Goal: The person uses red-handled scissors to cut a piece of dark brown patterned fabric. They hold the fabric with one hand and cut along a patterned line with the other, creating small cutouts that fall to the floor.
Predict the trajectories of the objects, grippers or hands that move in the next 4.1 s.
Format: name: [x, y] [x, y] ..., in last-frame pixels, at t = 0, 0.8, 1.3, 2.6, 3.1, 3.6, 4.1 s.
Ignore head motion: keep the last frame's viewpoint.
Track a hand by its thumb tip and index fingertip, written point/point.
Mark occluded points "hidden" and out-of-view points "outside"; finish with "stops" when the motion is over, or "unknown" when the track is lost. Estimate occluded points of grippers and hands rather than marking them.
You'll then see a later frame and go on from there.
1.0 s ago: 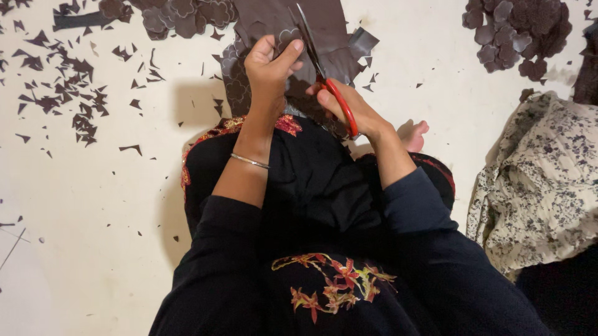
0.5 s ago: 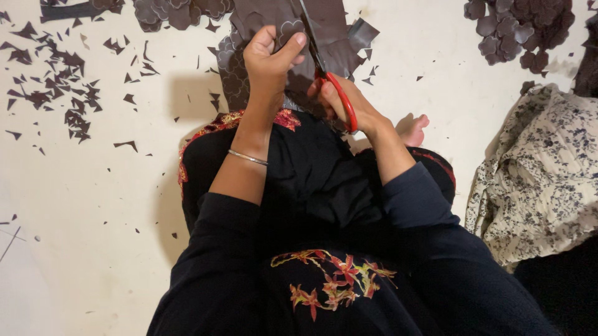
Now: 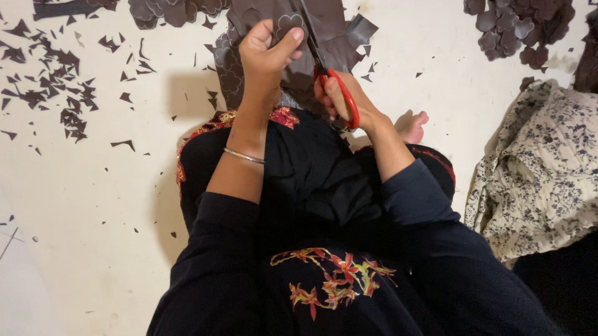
red-handled scissors: [323, 69] [329, 69] [346, 57] [328, 71] [327, 69] [333, 69] [337, 70]
left hand: [298, 30]/[293, 25] [294, 30]/[291, 23] [294, 35]/[283, 16] [304, 36]/[300, 29] [303, 36]/[300, 29] [297, 35]/[297, 30] [291, 31]/[289, 29]
right hand: [333, 80]/[326, 98] [337, 78]/[335, 104] [349, 64]/[329, 81] [341, 80]/[321, 101] [342, 77]/[325, 103] [343, 79]/[334, 102] [347, 79]/[341, 101]

